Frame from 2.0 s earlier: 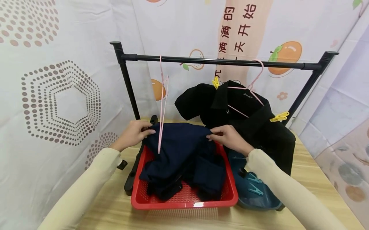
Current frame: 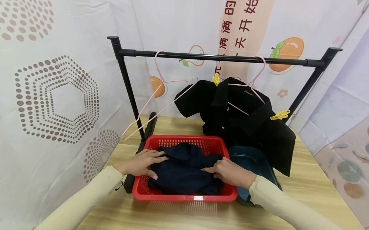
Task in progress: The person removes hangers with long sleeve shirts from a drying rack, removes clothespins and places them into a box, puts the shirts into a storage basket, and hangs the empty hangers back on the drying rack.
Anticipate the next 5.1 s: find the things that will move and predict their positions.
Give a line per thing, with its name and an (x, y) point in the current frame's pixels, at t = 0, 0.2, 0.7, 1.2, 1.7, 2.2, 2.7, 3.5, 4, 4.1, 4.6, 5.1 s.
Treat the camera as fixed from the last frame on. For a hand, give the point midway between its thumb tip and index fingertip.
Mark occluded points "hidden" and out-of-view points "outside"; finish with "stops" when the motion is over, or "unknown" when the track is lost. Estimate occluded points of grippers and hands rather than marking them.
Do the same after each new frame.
black collared shirt: (239, 123) (239, 123) (239, 123) (239, 123) (239, 123) (239, 123) (239, 123) (238, 121) (237, 123) (236, 123) (222, 120) (215, 117)
pink wire hanger: (248, 95) (248, 95) (248, 95) (248, 95) (248, 95) (248, 95) (248, 95) (249, 94) (244, 95) (240, 95) (219, 90) (216, 79)
yellow clothespin: (280, 115) (280, 115) (280, 115) (280, 115) (280, 115) (280, 115) (280, 115) (280, 115) (282, 111) (280, 109) (259, 102) (260, 95)
yellow clothespin: (216, 79) (216, 79) (216, 79) (216, 79) (216, 79) (216, 79) (216, 79) (216, 79) (211, 84) (210, 83) (189, 82) (179, 69)
left hand: (161, 170) (162, 167) (161, 164) (138, 167) (135, 176) (135, 176) (135, 178) stops
right hand: (207, 175) (207, 173) (207, 170) (220, 160) (242, 144) (265, 126) (288, 118) (287, 127) (294, 127) (292, 125) (272, 115) (272, 109)

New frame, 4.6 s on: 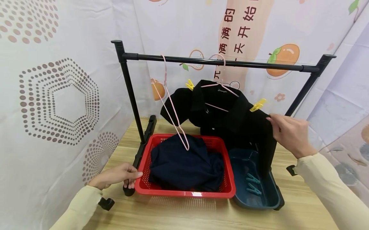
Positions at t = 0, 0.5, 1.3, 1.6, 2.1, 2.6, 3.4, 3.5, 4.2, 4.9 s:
black collared shirt: (222, 123) (215, 120) (209, 130) (205, 135) (203, 138) (206, 137) (196, 154) (195, 155) (193, 159) (192, 160)
pink wire hanger: (219, 93) (216, 83) (205, 101) (199, 110) (199, 114) (210, 115) (185, 139) (183, 142) (184, 149) (183, 151)
yellow clothespin: (258, 105) (259, 99) (249, 115) (243, 122) (240, 128) (245, 130) (224, 146) (222, 147) (221, 154) (220, 155)
yellow clothespin: (190, 85) (181, 73) (166, 91) (160, 103) (162, 105) (179, 102) (151, 140) (149, 143) (149, 153) (147, 157)
left hand: (135, 182) (135, 182) (135, 182) (135, 182) (134, 183) (134, 183) (134, 183) (134, 182) (135, 180) (138, 167)
right hand: (271, 119) (271, 112) (260, 129) (255, 136) (250, 144) (252, 146) (237, 159) (235, 161) (233, 167) (231, 167)

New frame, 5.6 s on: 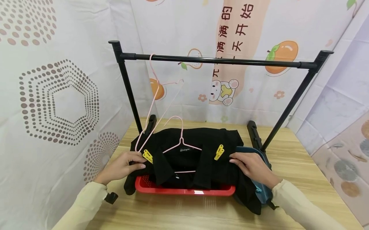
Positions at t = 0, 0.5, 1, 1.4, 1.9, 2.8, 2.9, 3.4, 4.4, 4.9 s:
yellow clothespin: (219, 152) (219, 155) (218, 156) (218, 159) (221, 156) (224, 152) (226, 148) (228, 149) (248, 151) (257, 156)
right hand: (230, 162) (223, 157) (219, 157) (219, 159) (224, 154) (230, 149) (232, 147) (233, 146) (252, 150) (260, 157)

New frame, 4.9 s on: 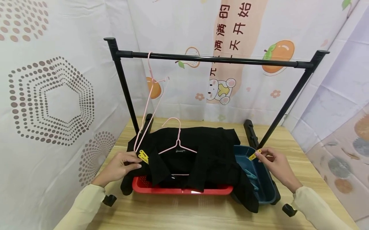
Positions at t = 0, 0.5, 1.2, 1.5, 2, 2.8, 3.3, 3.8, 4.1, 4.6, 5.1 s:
pink wire hanger: (178, 150) (178, 150) (179, 150) (179, 150) (179, 150) (179, 151) (179, 151) (180, 151) (180, 151) (179, 149) (183, 134)
yellow clothespin: (254, 155) (260, 165) (259, 176) (258, 176) (253, 181) stops
right hand: (257, 156) (261, 164) (258, 177) (258, 179) (254, 172) (245, 158) (233, 155) (215, 157) (201, 159) (176, 159) (159, 154)

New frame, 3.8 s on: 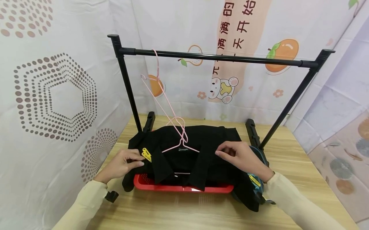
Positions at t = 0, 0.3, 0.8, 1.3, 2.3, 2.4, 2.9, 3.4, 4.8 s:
pink wire hanger: (182, 149) (182, 149) (180, 147) (184, 132) (185, 136) (185, 136) (185, 145) stops
right hand: (217, 155) (203, 157) (177, 157) (160, 152) (152, 157) (150, 158) (140, 160) (141, 160) (146, 159)

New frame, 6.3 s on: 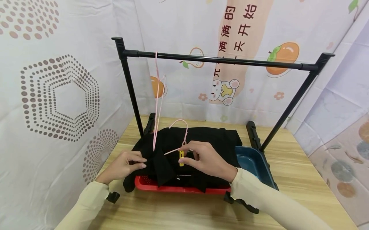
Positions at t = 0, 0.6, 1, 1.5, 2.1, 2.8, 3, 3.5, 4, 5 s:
yellow clothespin: (182, 158) (196, 155) (208, 153) (224, 151) (241, 153) (254, 163) (256, 166) (258, 173) (257, 177) hidden
right hand: (178, 158) (194, 155) (207, 153) (225, 150) (243, 151) (253, 162) (254, 165) (255, 174) (256, 179) (237, 174)

